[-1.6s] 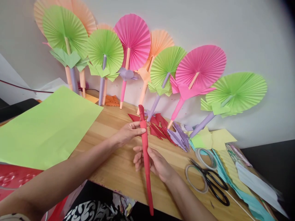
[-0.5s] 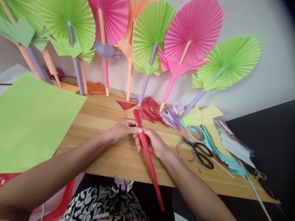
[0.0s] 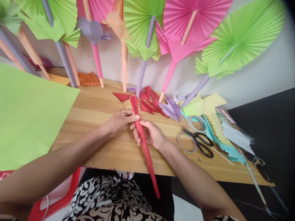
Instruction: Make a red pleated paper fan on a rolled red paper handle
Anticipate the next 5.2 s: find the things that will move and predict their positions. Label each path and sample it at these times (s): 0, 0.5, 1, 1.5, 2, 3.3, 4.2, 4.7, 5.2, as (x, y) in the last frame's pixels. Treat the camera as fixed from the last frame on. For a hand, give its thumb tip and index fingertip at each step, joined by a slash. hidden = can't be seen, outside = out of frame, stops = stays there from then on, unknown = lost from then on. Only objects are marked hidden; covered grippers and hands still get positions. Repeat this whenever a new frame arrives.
red pleated paper fan on a thin rolled stick: (145, 147) (139, 134) (140, 129) (131, 116) (122, 106) (108, 102) (112, 109) (116, 105) (124, 100)
rolled red paper tube: (142, 138) (137, 130) (137, 122) (130, 114) (119, 102) (123, 118) (116, 114) (119, 111) (129, 110)
left hand: (142, 116)/(134, 125) (132, 103)/(129, 108) (140, 114)/(139, 122) (133, 105)/(133, 113) (120, 90)/(122, 96) (120, 94)/(117, 104) (102, 81)/(105, 90) (101, 80)/(115, 82) (117, 92)/(125, 91)
right hand: (139, 122)/(131, 128) (136, 127)/(129, 132) (138, 125)/(131, 128) (136, 128)/(129, 129) (133, 124)/(128, 124) (131, 129)/(131, 119) (130, 130)/(130, 123) (129, 127)/(128, 122) (132, 124)/(131, 124)

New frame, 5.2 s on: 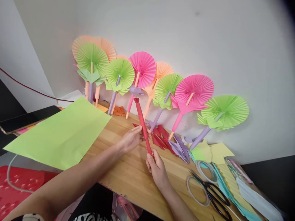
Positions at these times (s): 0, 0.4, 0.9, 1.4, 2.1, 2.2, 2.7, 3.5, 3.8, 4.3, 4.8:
red pleated paper fan on a thin rolled stick: (145, 132) (145, 132) (145, 132) (147, 130) (146, 123) (146, 124) (149, 123) (152, 119) stops
rolled red paper tube: (147, 141) (147, 140) (147, 139) (148, 132) (146, 126) (147, 127) (150, 130) (151, 131) (151, 131) (150, 132) (148, 133)
left hand: (143, 126)/(148, 127) (144, 125)/(147, 127) (143, 125)/(147, 127) (150, 135)/(150, 137) (149, 133)/(149, 135) (149, 133)/(149, 136) (152, 138)/(152, 140) (153, 139)/(151, 142) (152, 138)/(152, 142) (150, 134)/(153, 138) (150, 135)/(151, 133)
right hand: (148, 153)/(146, 153) (147, 153)/(145, 154) (147, 154)/(144, 154) (149, 152)/(150, 147) (150, 152)/(144, 160) (150, 152)/(145, 160) (150, 151)/(144, 157) (148, 154)/(144, 161) (148, 154)/(144, 161) (146, 154)/(143, 162) (152, 154)/(145, 154)

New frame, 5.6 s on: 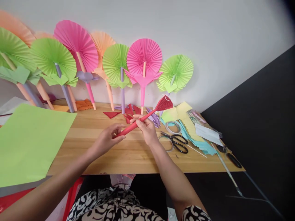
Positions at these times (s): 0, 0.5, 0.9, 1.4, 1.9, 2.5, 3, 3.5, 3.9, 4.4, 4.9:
red pleated paper fan on a thin rolled stick: (144, 117) (138, 120) (134, 120) (131, 125) (133, 125) (132, 124) (133, 129) (133, 127) (130, 124) (131, 124) (134, 119)
rolled red paper tube: (135, 125) (124, 129) (122, 129) (122, 133) (121, 134) (119, 133) (126, 138) (125, 136) (124, 132) (124, 132) (123, 129)
left hand: (124, 136)/(125, 128) (107, 141)/(110, 138) (104, 139)/(107, 147) (105, 143)/(106, 150) (106, 144)/(111, 144) (104, 140)/(108, 136) (103, 143)/(109, 137) (115, 149)/(119, 141) (114, 143)/(117, 151) (109, 140)/(119, 141) (109, 142)/(111, 143)
right hand: (136, 121)/(133, 116) (140, 116)/(139, 112) (140, 115)/(135, 112) (137, 118)/(133, 119) (136, 118)/(134, 122) (141, 115)/(136, 115) (141, 115)/(141, 121) (141, 115)/(140, 122) (138, 117)/(134, 114) (137, 118)/(135, 114) (138, 117)/(137, 112)

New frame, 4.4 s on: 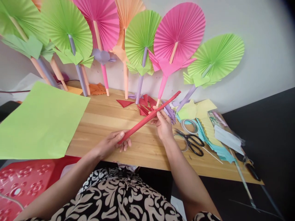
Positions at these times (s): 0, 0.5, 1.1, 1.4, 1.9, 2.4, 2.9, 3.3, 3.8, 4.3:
red pleated paper fan on a thin rolled stick: (149, 117) (154, 113) (153, 115) (155, 115) (155, 116) (151, 119) (155, 116) (148, 120) (150, 121) (152, 119)
rolled red paper tube: (140, 125) (140, 122) (141, 123) (142, 123) (153, 117) (155, 117) (152, 118) (151, 117) (152, 118) (153, 118)
left hand: (125, 132)/(134, 133) (125, 133)/(125, 134) (125, 133)/(124, 137) (126, 133)/(123, 137) (125, 133)/(122, 137) (125, 130)/(126, 135) (138, 132)/(141, 134) (137, 132)/(136, 136) (139, 133)/(139, 135) (140, 132)/(138, 136)
right hand: (157, 112)/(154, 107) (159, 111)/(157, 106) (147, 116)/(146, 112) (148, 116)/(148, 111) (161, 111)/(161, 106) (162, 109)/(161, 107) (164, 109)/(157, 107) (156, 113)/(155, 109) (157, 112)/(155, 110) (157, 112)/(156, 116)

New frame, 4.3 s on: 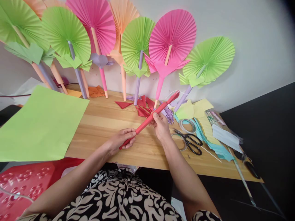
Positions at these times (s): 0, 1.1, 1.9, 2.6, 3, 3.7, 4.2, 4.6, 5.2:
red pleated paper fan on a thin rolled stick: (149, 119) (142, 119) (142, 121) (170, 114) (162, 119) (144, 124) (136, 131) (136, 128) (133, 124)
rolled red paper tube: (151, 118) (135, 122) (132, 125) (105, 128) (97, 133) (107, 121) (103, 110) stops
left hand: (138, 132)/(136, 136) (117, 130)/(119, 127) (123, 133)/(125, 130) (96, 135)/(101, 134) (93, 135)/(100, 134) (99, 123)/(99, 114) (146, 126)/(147, 123) (144, 124)/(144, 121) (141, 119)/(140, 116)
right hand: (154, 112)/(153, 116) (158, 112)/(154, 114) (156, 111)/(155, 117) (191, 106)/(185, 109) (178, 105)/(173, 109) (162, 107)/(160, 110) (155, 111)/(153, 111) (179, 105)/(172, 111) (160, 109)/(158, 112)

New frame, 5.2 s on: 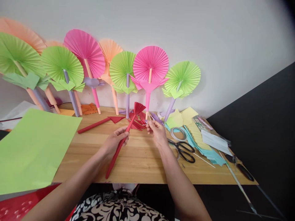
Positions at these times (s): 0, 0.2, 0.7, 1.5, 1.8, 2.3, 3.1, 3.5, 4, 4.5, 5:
red pleated paper fan on a thin rolled stick: (124, 138) (123, 135) (124, 138) (123, 139) (120, 147) (117, 149) (115, 148) (111, 148) (115, 141) (144, 126) (162, 119)
rolled red paper tube: (94, 125) (94, 125) (94, 125) (94, 125) (94, 125) (94, 125) (94, 125) (94, 125) (94, 125) (96, 125) (102, 133)
left hand: (131, 132)/(131, 130) (128, 129)/(127, 127) (130, 128)/(128, 129) (129, 129)/(128, 132) (129, 138)/(129, 140) (125, 141)/(125, 143) (122, 141)/(124, 143) (118, 143)/(120, 146) (121, 133)/(119, 141) (107, 124)/(107, 123) (101, 136)/(103, 132)
right hand: (148, 121)/(147, 124) (144, 125)/(142, 129) (143, 126)/(141, 132) (152, 121)/(150, 125) (166, 117)/(165, 119) (172, 117)/(170, 114) (147, 123)/(147, 126) (153, 121)/(152, 122) (145, 127)/(142, 124) (149, 122)/(147, 122) (172, 116)/(167, 116)

